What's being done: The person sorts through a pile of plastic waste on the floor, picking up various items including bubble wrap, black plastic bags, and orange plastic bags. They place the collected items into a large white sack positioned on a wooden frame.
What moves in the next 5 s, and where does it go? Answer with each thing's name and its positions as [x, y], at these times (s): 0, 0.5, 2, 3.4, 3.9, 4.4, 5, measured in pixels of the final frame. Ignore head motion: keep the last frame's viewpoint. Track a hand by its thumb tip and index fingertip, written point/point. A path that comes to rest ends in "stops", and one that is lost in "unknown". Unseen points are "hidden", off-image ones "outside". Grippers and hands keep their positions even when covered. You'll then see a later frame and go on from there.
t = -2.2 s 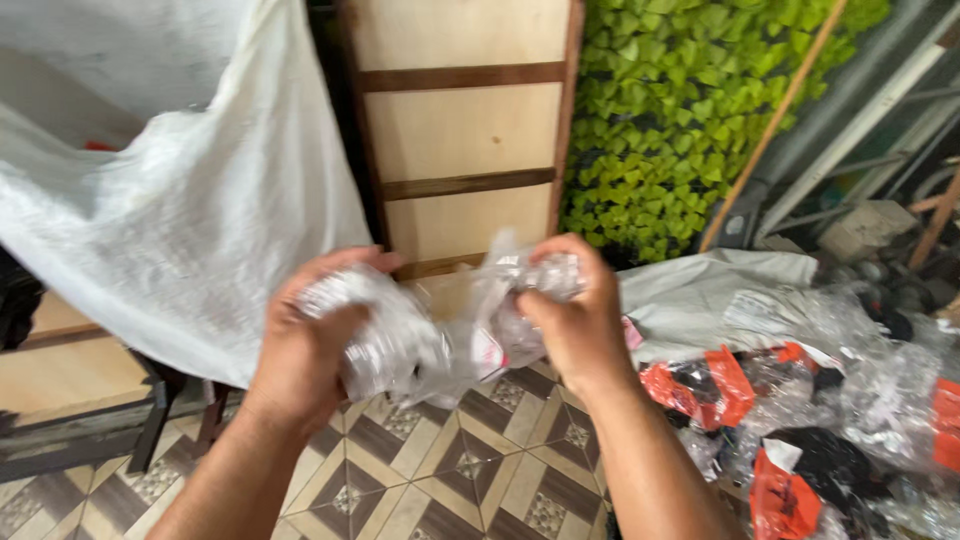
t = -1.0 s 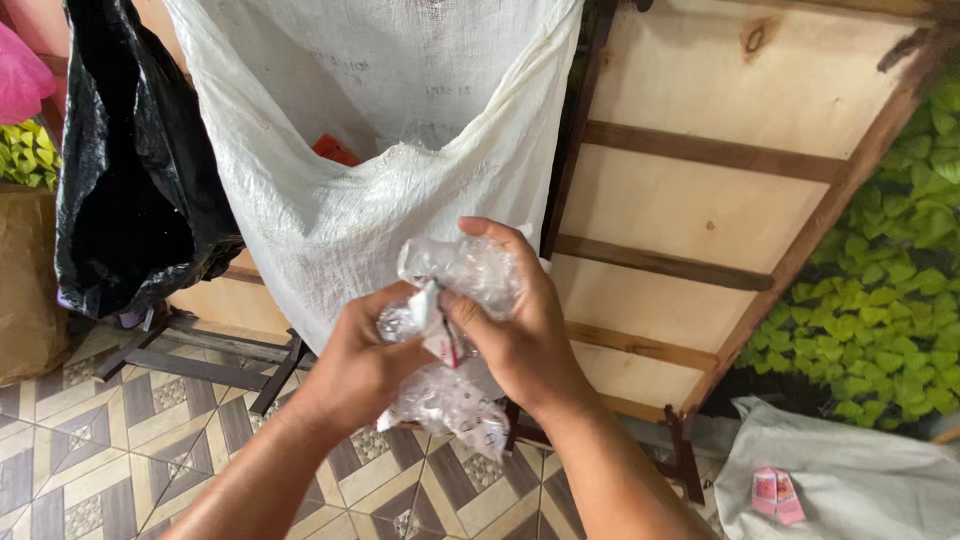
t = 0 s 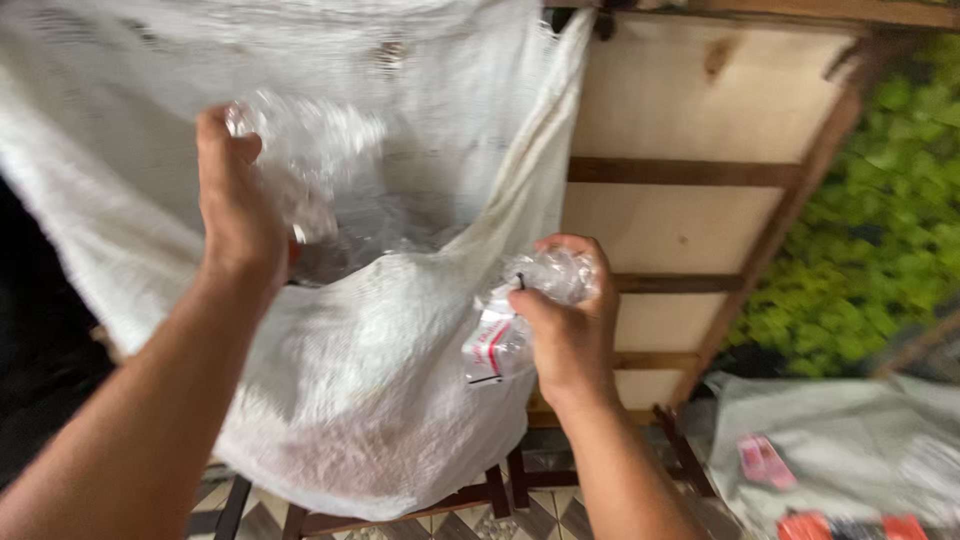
clear plastic bag with red and white label: [521, 307] [486, 276] [302, 296] hidden hidden hidden hidden
left hand: [255, 135]/[255, 107] [404, 249]/[401, 226] [299, 315]/[278, 307] outside outside outside outside
right hand: [520, 294]/[539, 252] [493, 275]/[541, 211] [272, 266]/[276, 249] outside outside outside outside

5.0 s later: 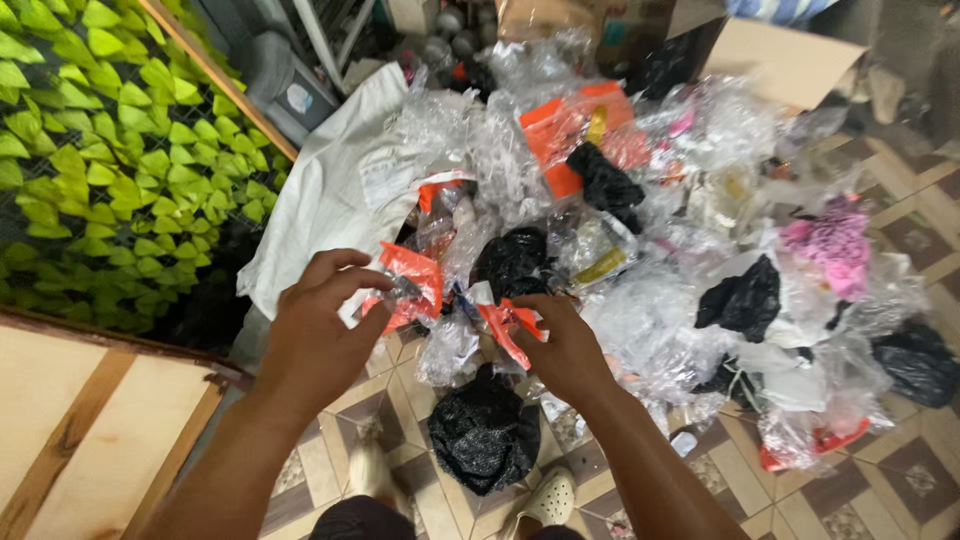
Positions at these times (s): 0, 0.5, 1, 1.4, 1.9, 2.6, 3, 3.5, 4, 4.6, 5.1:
black plastic bag with white label: [513, 262] [513, 262] [517, 265] [462, 251] [454, 114] [443, 194] [339, 211] [323, 248] [364, 292] outside outside
orange and clear plastic bag: [405, 288] [405, 288] [405, 288] [405, 288] [405, 288] [405, 288] [405, 288] [435, 285] [404, 227] [598, 275] [521, 333]
left hand: [390, 310]/[386, 290] [434, 273]/[434, 260] [435, 281]/[436, 269] [454, 265]/[407, 171] [357, 63]/[307, 18] [440, 241]/[453, 170] [352, 239]/[333, 198] [340, 260]/[318, 230] [363, 316]/[366, 203] [538, 441]/[576, 329] outside/[289, 261]
right hand: [515, 332]/[518, 303] [497, 330]/[498, 321] [501, 302]/[515, 284] [510, 253]/[509, 238] [598, 220]/[574, 222] [481, 179]/[503, 123] [455, 295]/[460, 296] [442, 314]/[450, 302] [451, 249]/[430, 222] [649, 318]/[575, 203] [544, 342]/[543, 280]

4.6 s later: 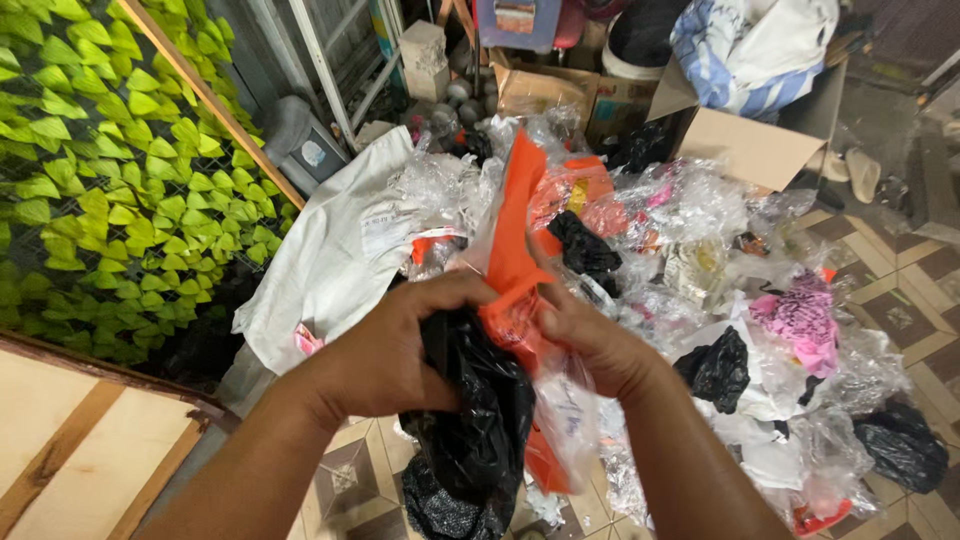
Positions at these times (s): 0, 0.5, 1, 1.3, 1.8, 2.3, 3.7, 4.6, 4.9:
black plastic bag with white label: [473, 413] [371, 475] outside outside outside outside hidden hidden hidden
orange and clear plastic bag: [528, 293] [421, 406] outside outside hidden hidden hidden hidden hidden
left hand: [468, 406]/[501, 325] [364, 469]/[306, 259] outside/[260, 370] outside/[240, 438] outside outside unknown
right hand: [553, 320]/[530, 244] [481, 336]/[480, 290] [402, 455]/[407, 430] outside/[405, 514] outside/[439, 484] outside unknown

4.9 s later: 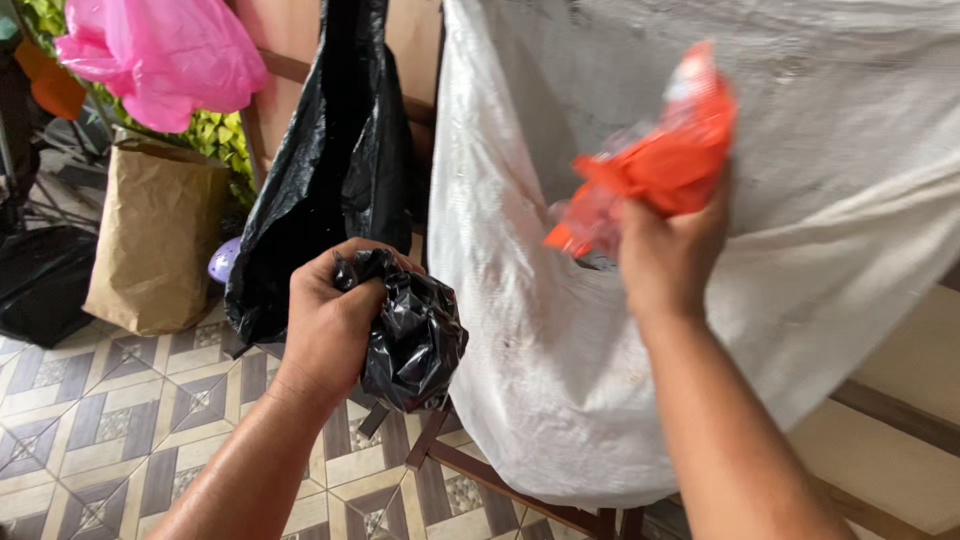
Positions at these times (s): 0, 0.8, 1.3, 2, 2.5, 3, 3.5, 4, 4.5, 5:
black plastic bag with white label: [405, 330] [395, 262] [421, 200] [872, 77] [574, 135] [533, 201] [604, 178] [604, 178] hidden hidden
orange and clear plastic bag: [653, 168] [594, 118] [558, 87] [558, 87] [558, 87] [558, 87] [558, 87] [558, 87] hidden hidden
left hand: [384, 290]/[406, 271] [360, 250]/[372, 221] [366, 177]/[371, 161] [618, 249]/[593, 232] [600, 302]/[561, 283] [551, 276]/[553, 260] [588, 227]/[596, 184] [818, 319]/[860, 263] outside unknown
right hand: [625, 179]/[674, 142] [545, 241]/[539, 217] [526, 140]/[530, 100] [805, 141]/[838, 116] [560, 225]/[554, 176] [544, 271]/[534, 253] [609, 163]/[616, 137] [906, 361]/outside outside unknown

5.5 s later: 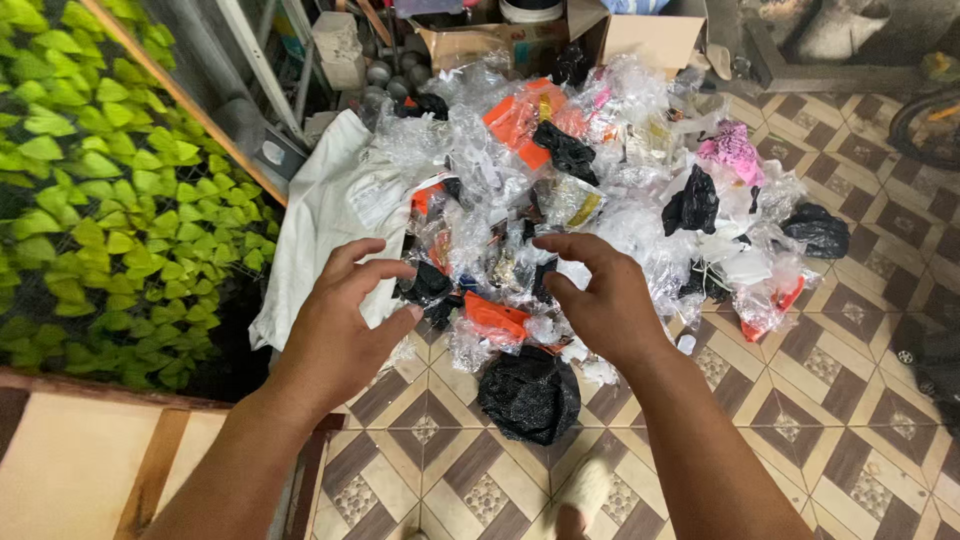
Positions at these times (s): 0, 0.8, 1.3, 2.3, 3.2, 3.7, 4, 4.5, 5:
orange and clear plastic bag: [495, 318] [495, 318] [495, 318] [445, 319] [406, 344] [410, 343] [413, 340] [417, 340] [406, 327]
bundle of clear plastic and bubble wrap: [471, 345] [471, 345] [471, 345] [471, 345] [471, 345] [464, 360] [469, 350] [480, 368] [485, 313]
left hand: [413, 317]/[407, 279] [478, 282]/[472, 262] [454, 333]/[450, 320] [469, 344]/[445, 320] [410, 341]/[393, 330] [413, 341]/[401, 328] [417, 334]/[408, 326] [422, 334]/[412, 326] [412, 319]/[398, 308]
right hand: [546, 281]/[538, 241] [531, 279]/[526, 262] [483, 360]/[481, 345] [458, 336]/[454, 318] [482, 358]/[474, 326] [485, 366]/[477, 356] [474, 352]/[480, 328] [491, 354]/[499, 350] [489, 303]/[493, 288]

